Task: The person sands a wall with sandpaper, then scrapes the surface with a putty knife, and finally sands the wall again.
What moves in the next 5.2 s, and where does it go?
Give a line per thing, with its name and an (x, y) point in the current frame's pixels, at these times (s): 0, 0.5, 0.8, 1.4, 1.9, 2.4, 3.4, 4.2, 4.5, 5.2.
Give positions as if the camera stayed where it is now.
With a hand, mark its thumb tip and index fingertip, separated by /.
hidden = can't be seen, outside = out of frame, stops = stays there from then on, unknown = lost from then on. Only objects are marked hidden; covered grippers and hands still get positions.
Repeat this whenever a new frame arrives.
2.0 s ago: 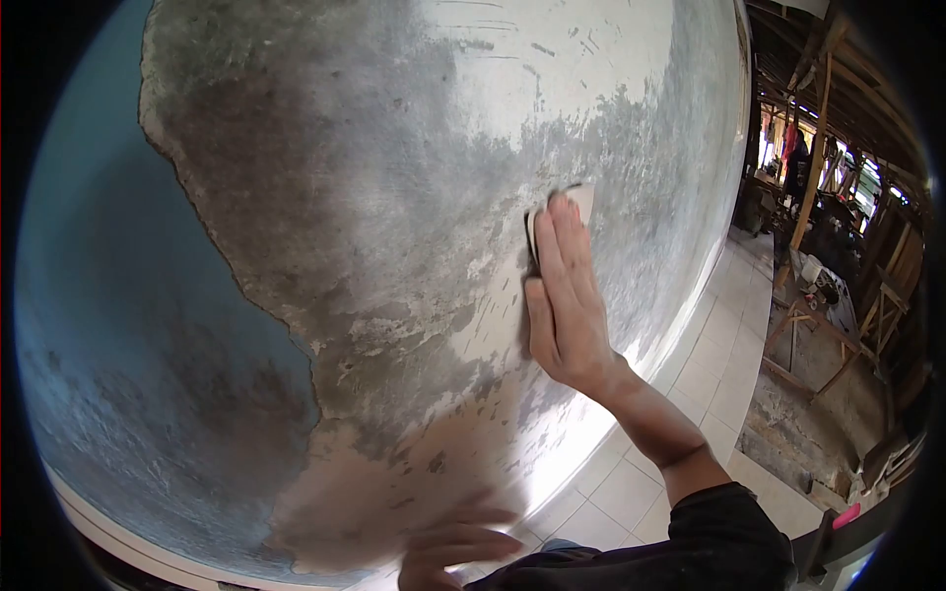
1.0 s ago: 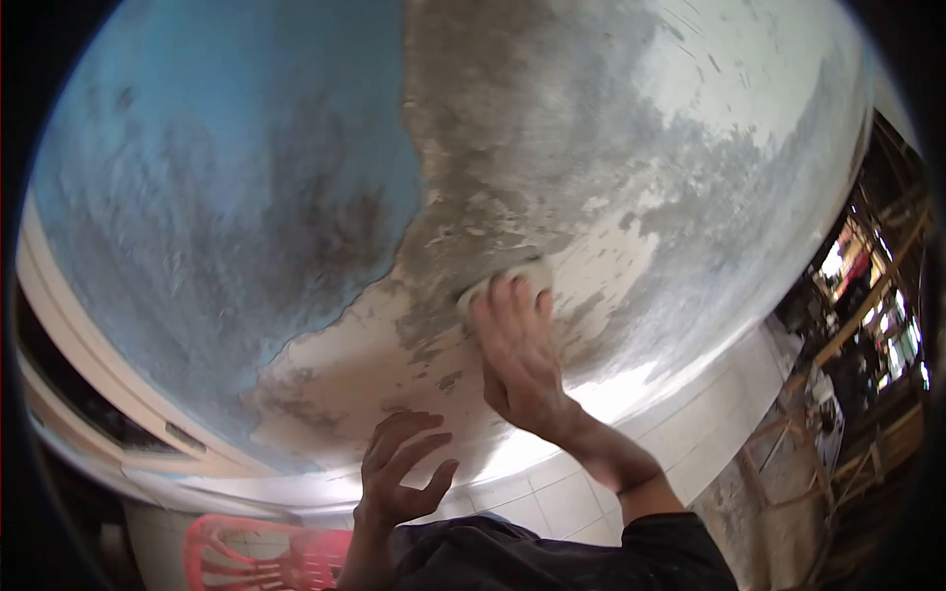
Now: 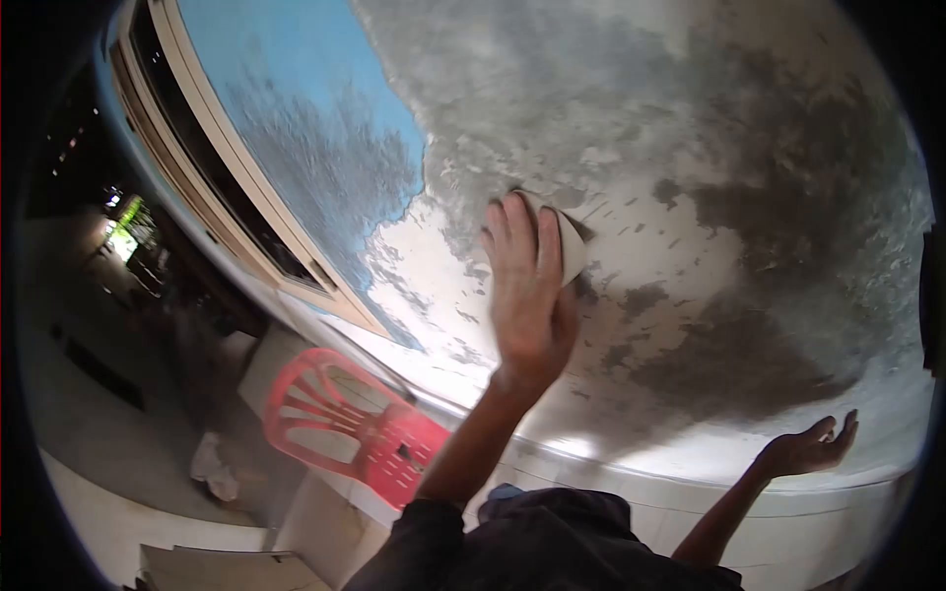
folded piece of sandpaper: (544, 242) (581, 268) (573, 252) (574, 216) (608, 294) (569, 249) (610, 296) (588, 244) (578, 224) (594, 237)
left hand: (561, 266)/(541, 215) (638, 296)/(558, 231) (651, 303)/(558, 235) (666, 278)/(548, 203) (682, 322)/(598, 258) (623, 260)/(549, 210) (649, 316)/(593, 265) (625, 267)/(573, 207) (623, 257)/(567, 192) (635, 269)/(586, 202)
right hand: (836, 414)/(855, 415) (813, 396)/(841, 390) (814, 399)/(839, 388) (817, 400)/(843, 389) (813, 396)/(841, 390) (808, 389)/(842, 385) unknown

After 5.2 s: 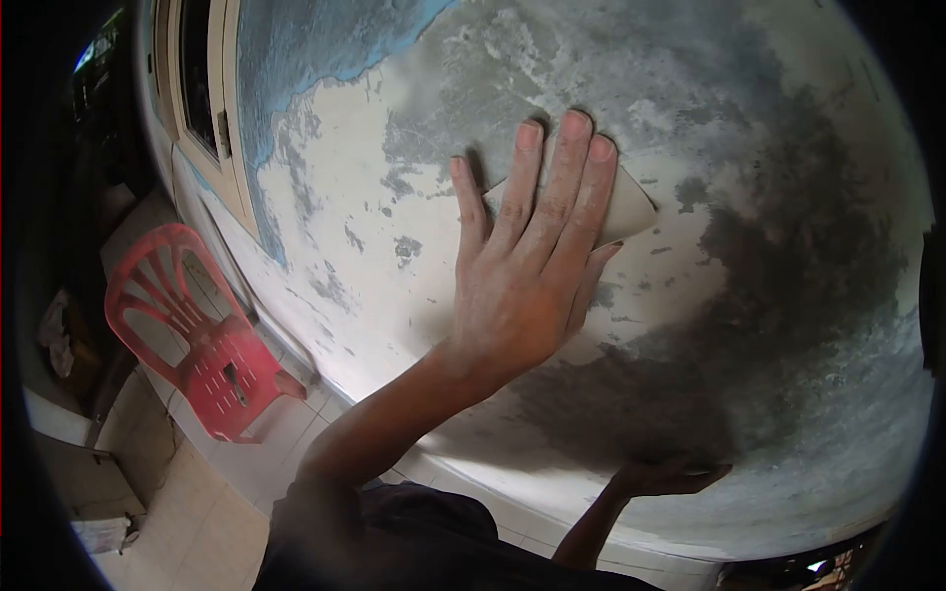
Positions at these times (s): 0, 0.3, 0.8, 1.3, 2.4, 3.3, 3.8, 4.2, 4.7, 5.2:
folded piece of sandpaper: (572, 204) (540, 245) (555, 192) (544, 229) (543, 257) (553, 166) (530, 232) (535, 242) (555, 170) hidden
left hand: (591, 262)/(594, 161) (567, 274)/(571, 188) (580, 245)/(571, 154) (581, 242)/(575, 154) (572, 273)/(560, 187) (583, 250)/(573, 159) (597, 302)/(546, 185) (604, 312)/(551, 193) (625, 290)/(573, 156) unknown
right hand: (694, 460)/(727, 463) (705, 454)/(722, 417) (644, 362)/(659, 319) (628, 374)/(634, 332) (609, 425)/(625, 355) (606, 441)/(624, 363) (603, 429)/(620, 363) stops

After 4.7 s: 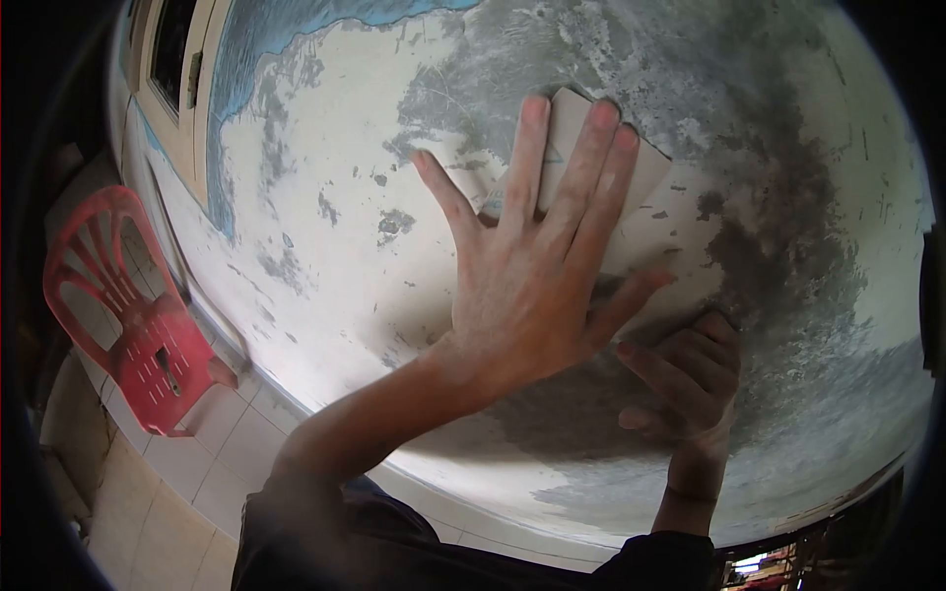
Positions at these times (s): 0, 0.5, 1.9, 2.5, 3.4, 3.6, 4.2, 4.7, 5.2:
folded piece of sandpaper: (584, 163) hidden (439, 567) (549, 545) (675, 231) (720, 238) (757, 254) (653, 202) (573, 250)
right hand: (604, 420)/(622, 347) (604, 418)/(622, 350) outside/(438, 545) (530, 546)/(569, 524) (640, 268)/(699, 211) (651, 268)/(712, 218) (673, 260)/(752, 230) (608, 221)/(659, 180) (511, 265)/(581, 221)

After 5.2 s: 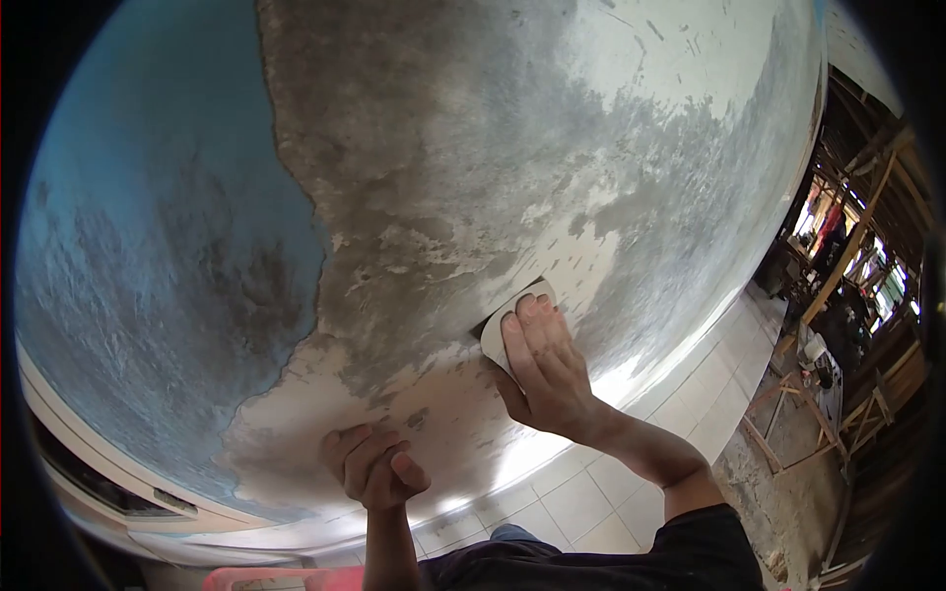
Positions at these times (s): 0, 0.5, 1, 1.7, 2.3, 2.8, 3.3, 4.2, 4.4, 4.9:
folded piece of sandpaper: (517, 322) (498, 316) (590, 168) (620, 14) (612, 85) (639, 34) (665, 5) (674, 41) (676, 49) (653, 37)
left hand: (396, 456)/(400, 453) (411, 471)/(410, 472) (413, 489)/(404, 490) (418, 488)/(412, 491) (410, 478)/(403, 485) (409, 480)/(402, 475) (419, 486)/(408, 478) unknown
right hand: (496, 364)/(506, 311) (499, 353)/(486, 306) (557, 248)/(580, 158) (564, 105)/(603, 8) (520, 201)/(597, 63) (543, 155)/(625, 22) (562, 99)/outside unknown

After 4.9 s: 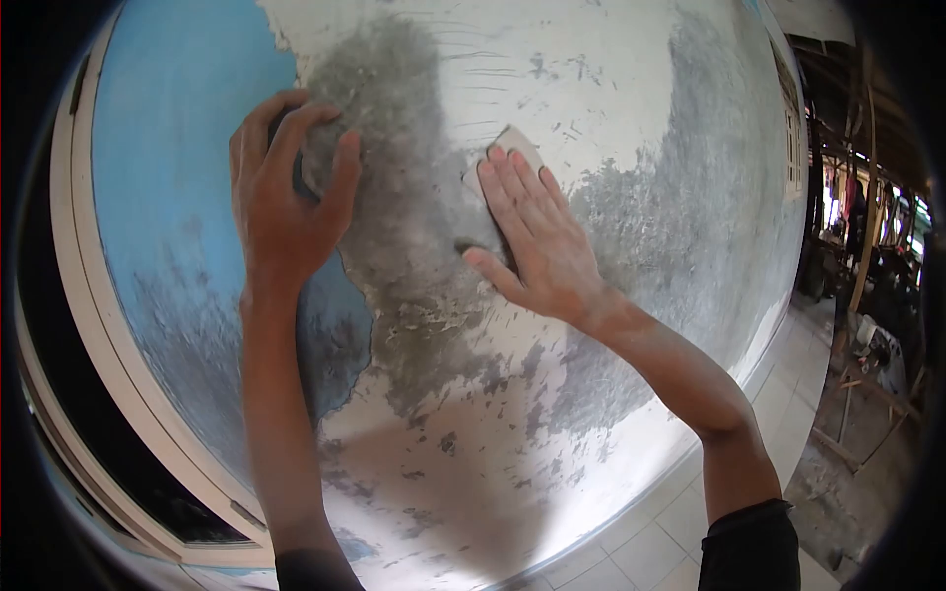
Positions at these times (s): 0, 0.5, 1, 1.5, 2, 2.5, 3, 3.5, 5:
folded piece of sandpaper: (503, 167) (494, 155) (485, 144) (486, 178) (486, 210) (495, 215) (491, 161) hidden (481, 74)
left hand: (345, 138)/(330, 110) (365, 173)/(355, 140) (380, 226)/(390, 186) (380, 234)/(392, 190) (375, 224)/(388, 187) (374, 229)/(385, 192) (379, 231)/(386, 193) (378, 234)/(385, 194) (376, 240)/(372, 211)

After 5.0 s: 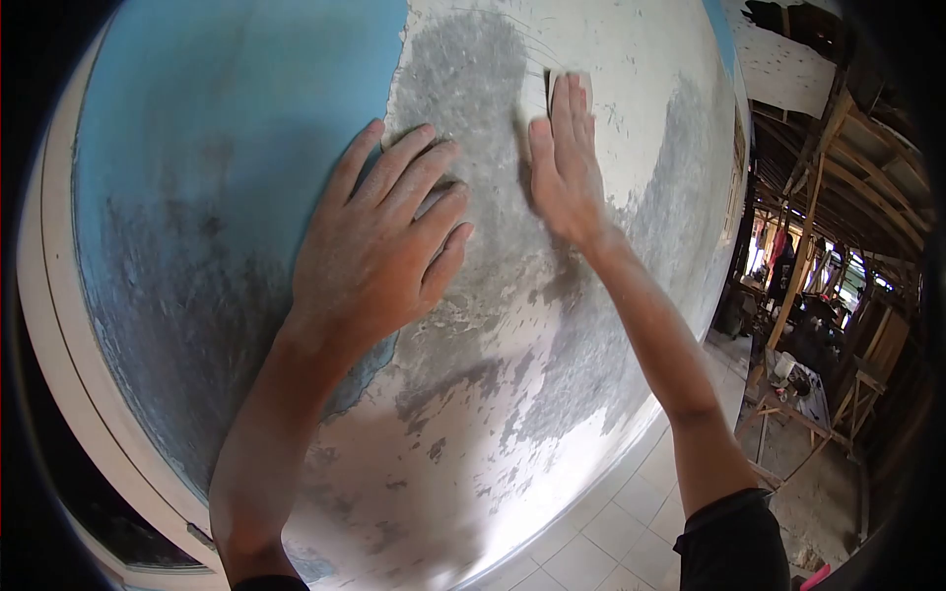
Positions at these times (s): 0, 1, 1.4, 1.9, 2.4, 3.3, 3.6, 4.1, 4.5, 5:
folded piece of sandpaper: (563, 100) (559, 190) (569, 169) (546, 206) (543, 219) (543, 202) (531, 231) (537, 204) (541, 182) (563, 201)
right hand: (520, 134)/(566, 86) (511, 246)/(551, 182) (546, 212)/(559, 166) (523, 268)/(530, 217) (514, 276)/(534, 213) (493, 283)/(521, 207) (479, 311)/(500, 235) unknown

